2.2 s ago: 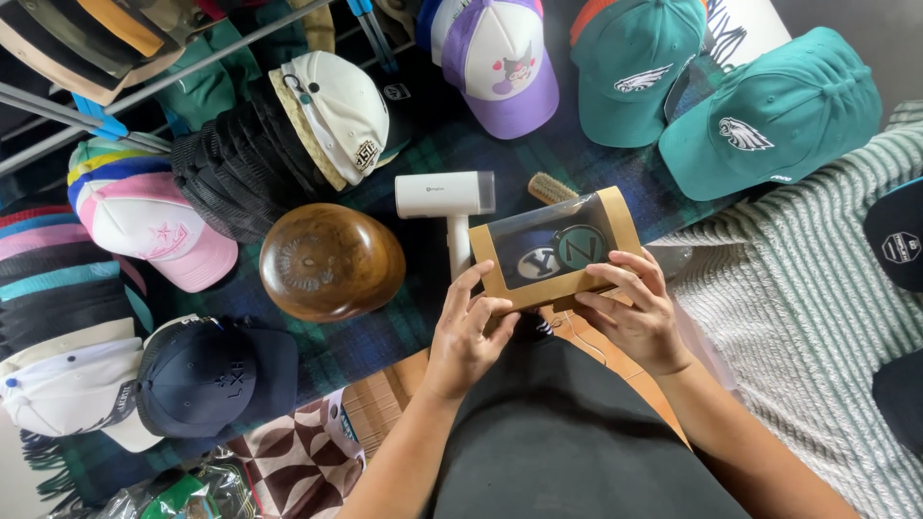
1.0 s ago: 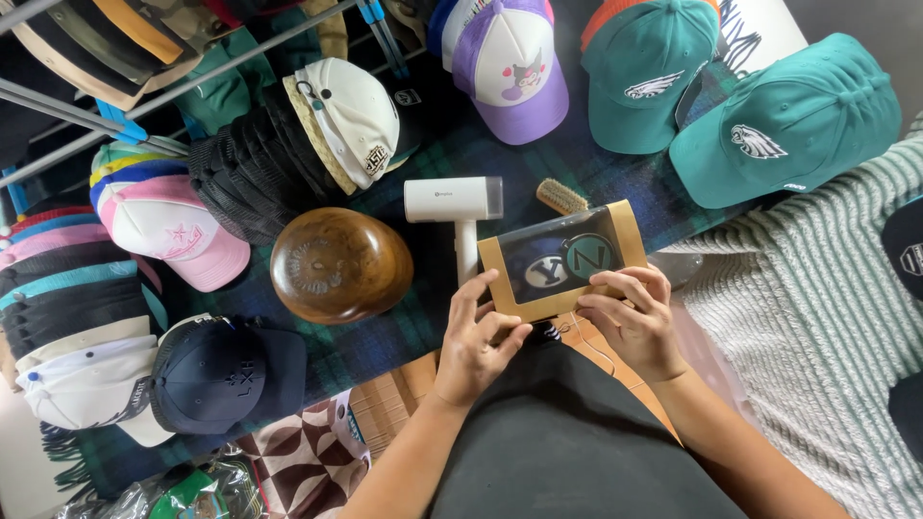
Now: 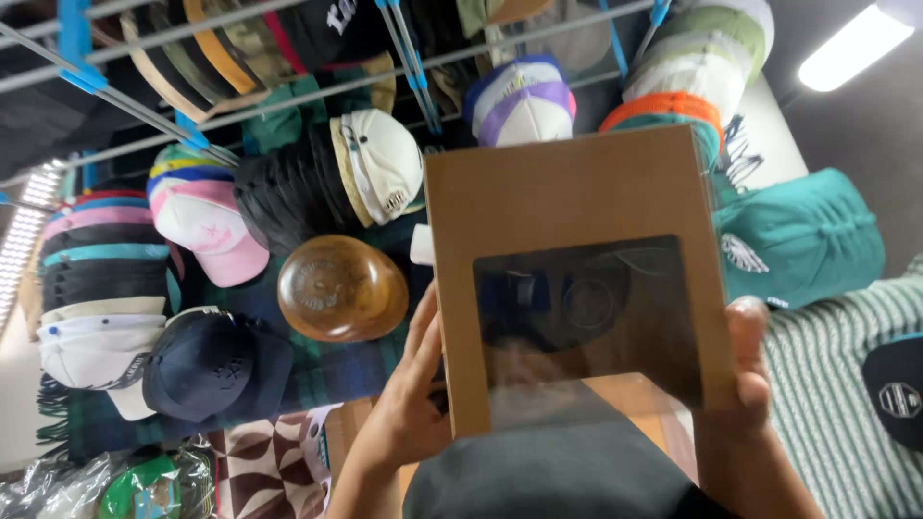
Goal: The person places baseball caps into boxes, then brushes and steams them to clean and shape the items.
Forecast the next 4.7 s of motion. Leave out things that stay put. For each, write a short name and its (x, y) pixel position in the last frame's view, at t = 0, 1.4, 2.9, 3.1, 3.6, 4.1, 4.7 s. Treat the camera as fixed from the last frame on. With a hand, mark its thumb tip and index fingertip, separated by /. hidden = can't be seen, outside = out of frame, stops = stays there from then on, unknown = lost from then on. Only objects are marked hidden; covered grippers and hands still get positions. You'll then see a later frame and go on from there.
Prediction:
cardboard window box with cap inside: (580, 281) (82, 77) outside hidden hidden hidden hidden
navy baseball cap: (213, 368) (213, 368) (213, 368) (213, 368) (213, 368) (277, 366) (305, 374)
left hand: (484, 396)/(445, 315) (17, 271)/outside (138, 279)/(131, 258) (273, 390)/(281, 377) (256, 415)/(267, 417) (181, 433)/(190, 421) (241, 339)/(254, 329)
right hand: (727, 323)/(687, 303) (292, 231)/(315, 56) (290, 238)/(281, 193) (410, 315)/(404, 300) (307, 370)/(316, 355) (371, 355)/(358, 355) (420, 329)/(415, 328)

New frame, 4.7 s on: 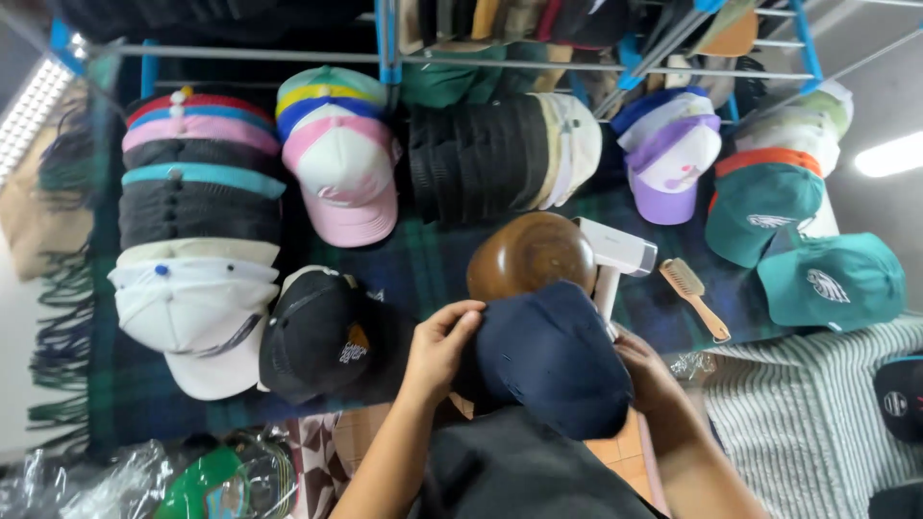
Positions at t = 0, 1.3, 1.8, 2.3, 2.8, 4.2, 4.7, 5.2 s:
navy baseball cap: (545, 358) (542, 289) (538, 290) (538, 290) (538, 290) (547, 298) (543, 289) (537, 287)
wooden brush: (694, 298) (694, 298) (702, 289) (678, 327) (617, 292) (496, 251) (457, 241) (567, 209)
left hand: (477, 313)/(482, 303) (511, 351)/(492, 351) (583, 266)/(556, 238) (572, 285)/(548, 238) (566, 287)/(546, 237) (501, 327)/(480, 302) (514, 334)/(508, 335) (517, 335)/(507, 339)
right hand: (628, 322)/(621, 320) (575, 220)/(554, 222) (693, 307)/(698, 281) (672, 351)/(681, 326) (604, 313)/(610, 294) (532, 243)/(541, 249) (482, 241)/(494, 238) (586, 215)/(572, 205)

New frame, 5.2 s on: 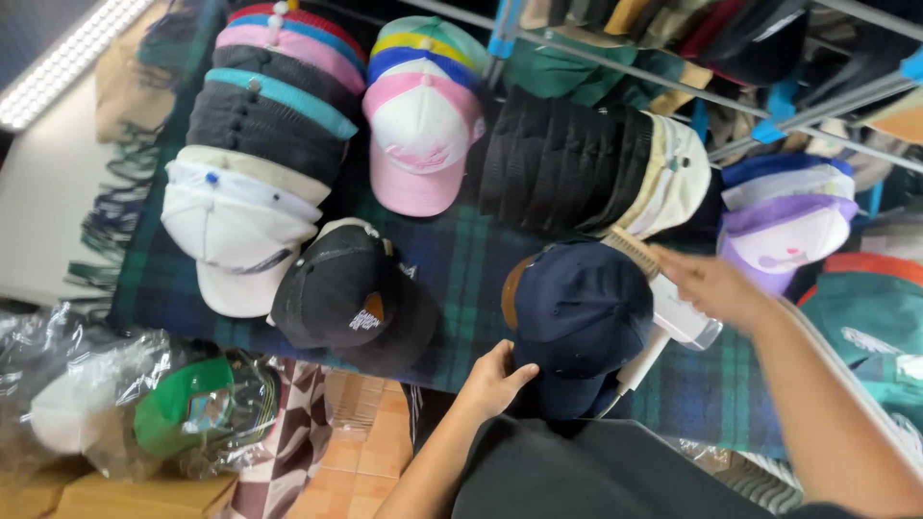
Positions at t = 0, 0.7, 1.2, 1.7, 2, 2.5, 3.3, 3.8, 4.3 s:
navy baseball cap: (577, 323) (568, 321) (560, 318) (566, 317) (563, 316) (557, 312) (561, 309) (552, 312) (557, 317)
wooden brush: (643, 255) (654, 282) (678, 327) (611, 411) (620, 383) (514, 360) (560, 409) (614, 387) (651, 345)
left hand: (537, 367)/(525, 365) (556, 371)/(537, 335) (545, 376)/(518, 331) (548, 380)/(523, 332) (543, 372)/(526, 330) (480, 328)/(510, 345) (511, 348)/(518, 356) (513, 369)/(515, 360) (521, 373)/(521, 365)
right hand: (663, 270)/(650, 251) (643, 322)/(643, 295) (650, 353)/(662, 320) (594, 439)/(611, 413) (587, 407)/(612, 385) (511, 399)/(505, 377) (540, 432)/(554, 417) (586, 407)/(615, 391) (634, 385)/(627, 365)

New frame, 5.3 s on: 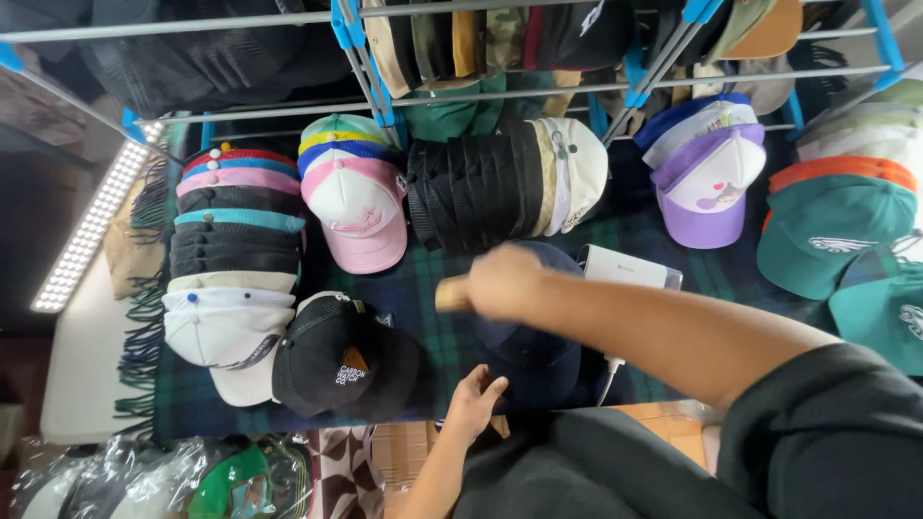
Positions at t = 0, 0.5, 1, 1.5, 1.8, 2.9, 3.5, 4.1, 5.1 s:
navy baseball cap: (531, 329) (513, 321) (502, 320) (537, 316) stops
wooden brush: (459, 293) (616, 316) (689, 339) stops
white handheld steamer: (629, 274) (629, 274) (629, 274) (628, 278) (673, 259) (555, 230) (464, 258) (420, 319) (636, 233)
left hand: (504, 376)/(500, 381) (501, 377)/(502, 379) (462, 337)/(452, 326) (565, 280)/(547, 250) (545, 288)/(533, 259) (466, 290)/(480, 264) (442, 315)/(457, 280) (422, 326)/(435, 287) (469, 292)/(474, 269)
right hand: (496, 306)/(496, 305) (642, 346)/(627, 306) (690, 344)/(691, 358) (609, 320)/(625, 320) (670, 315)/(684, 286) (618, 272)/(598, 221) (522, 263)/(488, 227) (471, 305)/(445, 280) (659, 285)/(653, 265)

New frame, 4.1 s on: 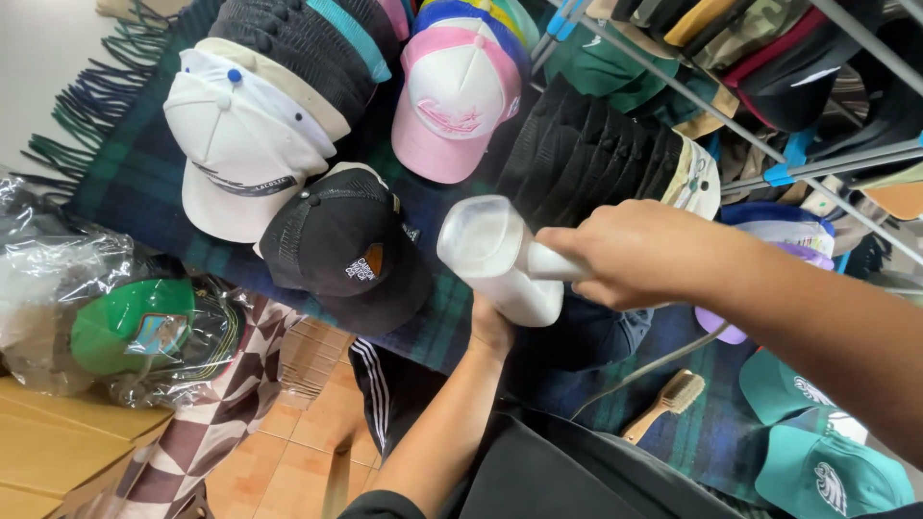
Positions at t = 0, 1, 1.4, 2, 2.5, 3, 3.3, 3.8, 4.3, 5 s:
navy baseball cap: (588, 329) (588, 329) (588, 329) (588, 329) (588, 329) (588, 329) (588, 329) (588, 329) (588, 329) (570, 312)
white handheld steamer: (500, 262) (719, 297) (698, 342) (724, 359) (732, 370) (690, 369) (677, 364) (605, 357) (637, 433) (658, 410)
left hand: (470, 266)/(496, 234) (559, 265)/(562, 243) (580, 264)/(583, 240) (577, 261)/(569, 239) (576, 279)/(570, 242) (621, 299)/(639, 278) (627, 285)/(644, 277) (636, 285)/(651, 279) (634, 279)/(651, 271) (567, 256)/(564, 242)
right hand: (581, 283)/(557, 240) (706, 354)/(705, 332) (669, 392)/(676, 367) (667, 415)/(694, 390) (665, 428)/(714, 406) (609, 418)/(662, 413) (606, 423)/(657, 407) (580, 422)/(611, 390) (566, 448)/(572, 458) (600, 443)/(601, 429)

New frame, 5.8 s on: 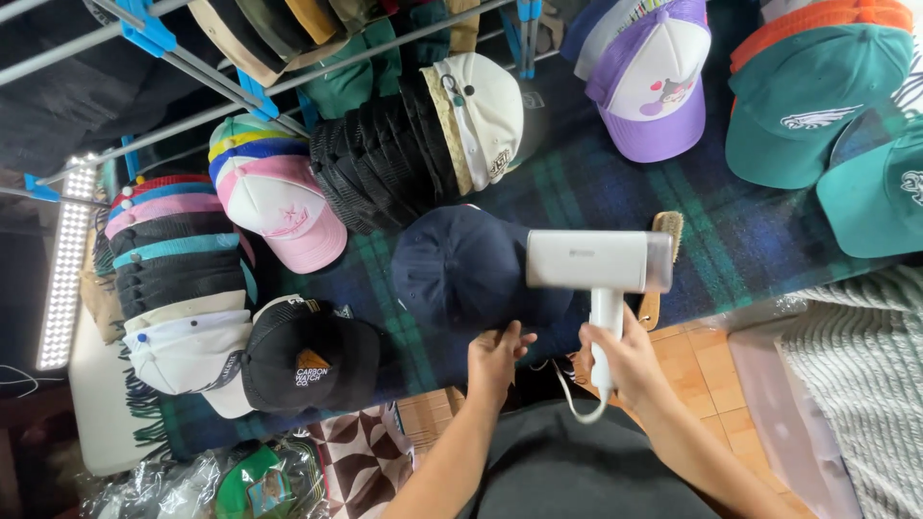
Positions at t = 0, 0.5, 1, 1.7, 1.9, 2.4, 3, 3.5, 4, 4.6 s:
navy baseball cap: (473, 270) (471, 270) (475, 263) (488, 264) (485, 265) (479, 278) (475, 290) stops
white handheld steamer: (598, 264) (582, 301) (562, 344) (569, 338) (563, 349) (587, 297) (581, 226) (542, 162) (475, 156) (337, 239)
left hand: (516, 323)/(523, 332) (528, 321)/(534, 319) (545, 301)/(552, 306) (520, 332)/(533, 334) (508, 332)/(515, 350) (475, 345)/(482, 362) (441, 347)/(454, 347) (459, 344)/(456, 350) (456, 347)/(458, 343) (453, 348)/(453, 358)
right hand: (582, 331)/(590, 317) (567, 363)/(575, 349) (532, 397)/(540, 376) (529, 385)/(547, 375) (523, 399)/(545, 399) (563, 359)/(593, 328) (590, 284)/(594, 269) (577, 215)/(582, 200) (525, 192)/(511, 154) (380, 237)/(368, 215)

